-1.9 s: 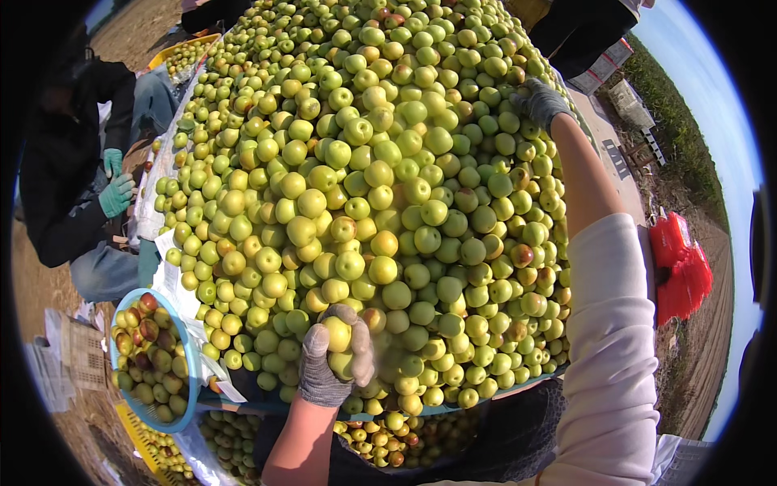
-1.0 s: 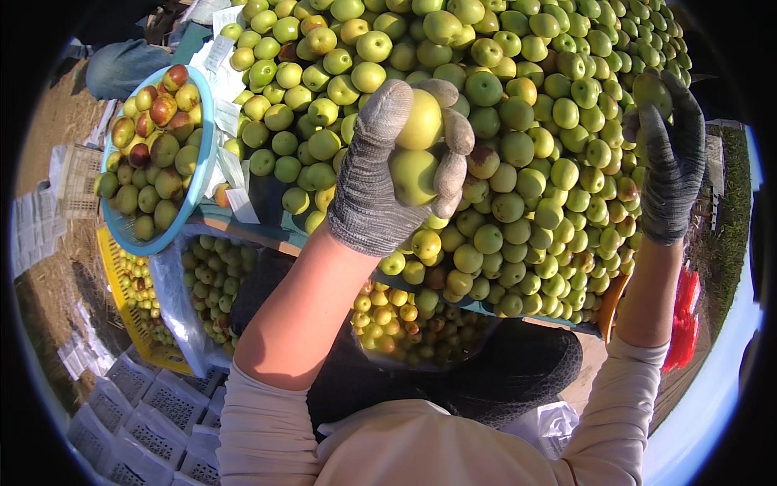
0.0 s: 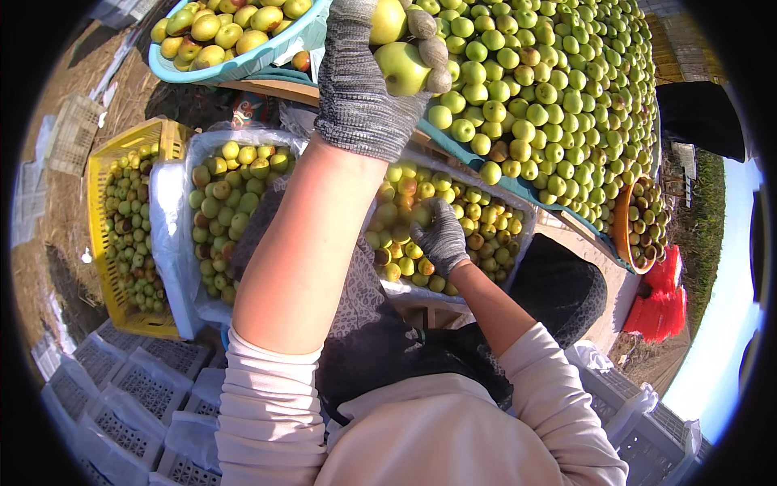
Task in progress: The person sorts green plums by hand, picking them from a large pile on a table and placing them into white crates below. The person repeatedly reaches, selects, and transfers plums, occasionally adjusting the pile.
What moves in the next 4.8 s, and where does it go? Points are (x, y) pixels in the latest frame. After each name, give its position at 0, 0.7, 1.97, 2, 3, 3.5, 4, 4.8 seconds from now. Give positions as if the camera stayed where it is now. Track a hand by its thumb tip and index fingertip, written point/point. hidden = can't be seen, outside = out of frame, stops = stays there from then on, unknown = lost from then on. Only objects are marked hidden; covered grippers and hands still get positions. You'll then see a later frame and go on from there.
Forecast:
handful of yellow-green plums: (395, 49) (397, 48) (255, 230) (254, 229) (270, 225) (273, 229) (276, 228) (280, 231)
left hand: outside outside/(410, 6) (181, 224)/(243, 205) (182, 224)/(245, 206) (189, 226)/(260, 211) (192, 229)/(260, 208) (192, 225)/(259, 210) (199, 234)/(259, 219)
right hand: (414, 225)/(426, 204) (393, 187)/(397, 169) (417, 195)/(411, 184) (415, 190)/(408, 183) (401, 166)/(403, 162) (411, 245)/(412, 234) (399, 217)/(403, 185) (401, 210)/(402, 188)

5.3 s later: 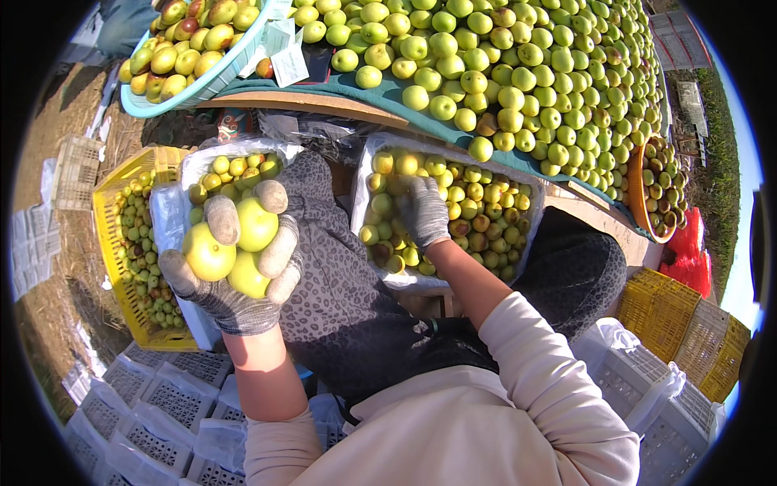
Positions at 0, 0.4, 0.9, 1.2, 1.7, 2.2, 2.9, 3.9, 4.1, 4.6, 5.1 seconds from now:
handful of yellow-green plums: (239, 248) (242, 247) (252, 243) (379, 253) (419, 275) (425, 216) (422, 87) (417, 14) (413, 11) outside hidden
green plum with orange patch: hidden hidden hidden hidden hidden hidden hidden hidden hidden (453, 9) (524, 6)
left hand: (159, 267)/(221, 235) (161, 268)/(224, 235) (178, 247)/(241, 219) (326, 217)/(392, 209) (420, 231)/(423, 232) (430, 178)/(431, 171) (410, 31)/(426, 57) outside outside outside outside
right hand: (405, 199)/(404, 182) (406, 167)/(407, 156) (407, 167)/(410, 151) (463, 241)/(452, 211) (453, 271)/(446, 255) (482, 229)/(476, 216) (492, 145)/(501, 129) (499, 36)/(485, 18) (507, 28)/(497, 15) (447, 16)/outside (517, 12)/(518, 1)

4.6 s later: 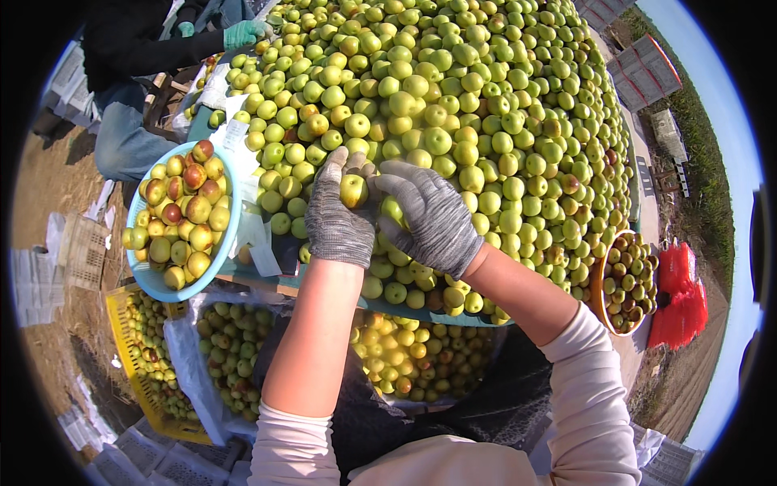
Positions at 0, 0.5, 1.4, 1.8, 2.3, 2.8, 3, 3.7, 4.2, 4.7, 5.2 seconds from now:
green plum with orange patch: (393, 213) (459, 206) hidden hidden hidden hidden hidden hidden hidden hidden hidden
left hand: (328, 156)/(339, 148) (375, 168)/(400, 167) (343, 233)/(369, 220) (356, 230)/(381, 219) (389, 273)/(403, 256) unknown
right hand: (390, 216)/(382, 175) (450, 221)/(456, 194) (419, 308)/(424, 294) (409, 303)/(419, 290) (404, 313)/(414, 302) (396, 326)/(405, 318) (400, 319)/(402, 304) (407, 310)/(412, 294) (413, 315)/(412, 303) (360, 311)/(360, 290) (387, 314)/(388, 304)

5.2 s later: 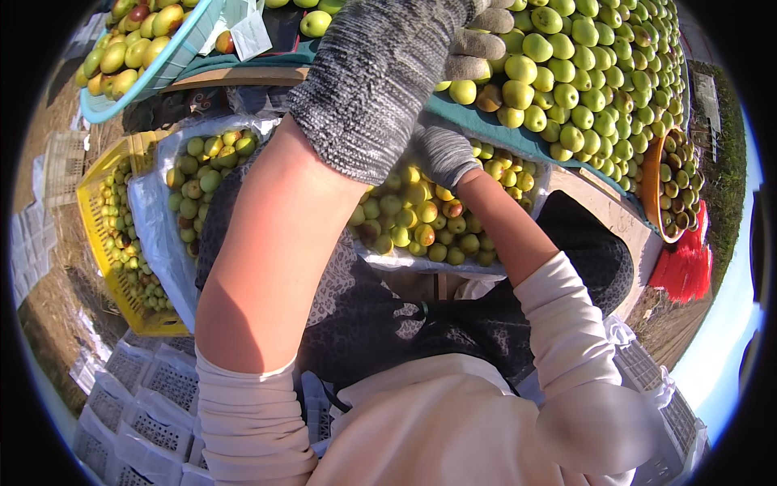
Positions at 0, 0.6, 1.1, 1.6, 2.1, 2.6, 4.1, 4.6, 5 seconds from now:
right hand: (409, 134)/(411, 125) (456, 171)/(468, 143) (449, 154)/(459, 132) (443, 163)/(454, 138) (509, 15)/outside outside outside unknown

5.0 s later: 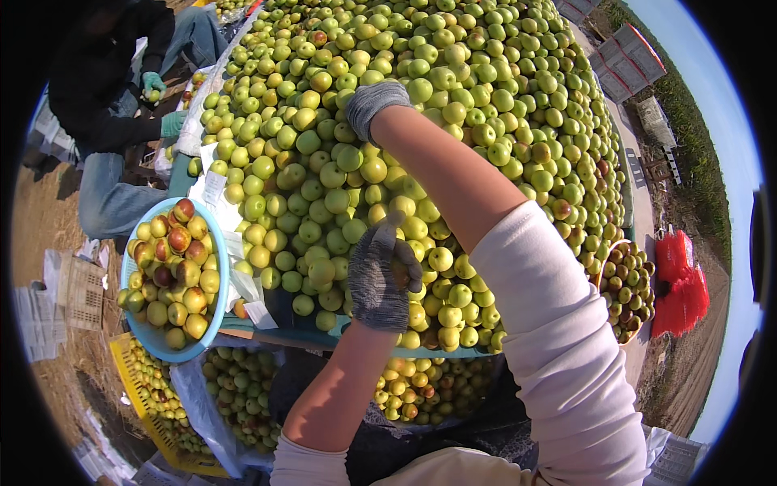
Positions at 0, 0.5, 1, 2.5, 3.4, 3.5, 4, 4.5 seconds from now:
red-orange blushed plum: (398, 275) (389, 266) (384, 282) hidden hidden hidden hidden hidden
yellow plum with orange blush: hidden (367, 123) (381, 238) (354, 303) hidden hidden hidden hidden
left hand: (385, 225)/(402, 216) (368, 213)/(384, 207) (340, 227)/(396, 218) (304, 283)/(353, 268) (303, 317)/(335, 293) (304, 316)/(335, 292) (327, 311)/(345, 287) (345, 315)/(355, 293)
right hand: (364, 121)/(365, 117) (364, 139)/(371, 105) (464, 130)/(463, 117) (397, 253)/(393, 219) (390, 357)/(384, 342) (389, 353)/(382, 339) (381, 346)/(381, 337) (384, 354)/(380, 341)

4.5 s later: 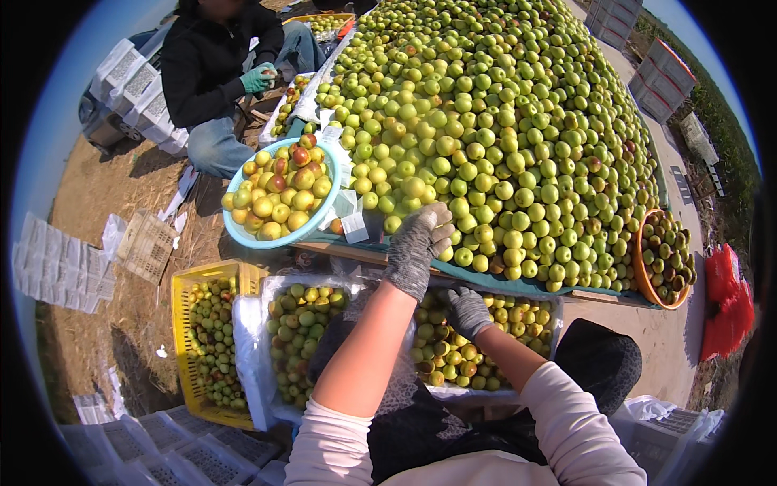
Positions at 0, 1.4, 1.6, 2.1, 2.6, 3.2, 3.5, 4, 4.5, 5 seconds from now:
yellow-green plum: hidden (399, 130) (440, 185) (483, 200) (481, 204) (482, 206) (484, 205) (488, 220) (479, 240) (456, 291)
orange-brown plum: hidden hidden hidden hidden hidden hidden (529, 113) (516, 183) (524, 209) (537, 324)
left hand: (432, 212)/(439, 206) (415, 184)/(426, 186) (420, 171)/(437, 173) (484, 178)/(486, 179) (480, 183)/(485, 183) (484, 185)/(488, 186) (489, 182)/(492, 182) (504, 197)/(505, 199) (486, 199)/(490, 220) (468, 259)/(466, 270)
right hand: (450, 309)/(448, 297) (401, 141)/(399, 121) (451, 179)/(448, 156) (523, 122)/(524, 112) (521, 115)/(525, 112) (523, 127)/(520, 109) (522, 128)/(527, 100) (519, 194)/(512, 168) (539, 205)/(518, 210) (549, 317)/(536, 307)

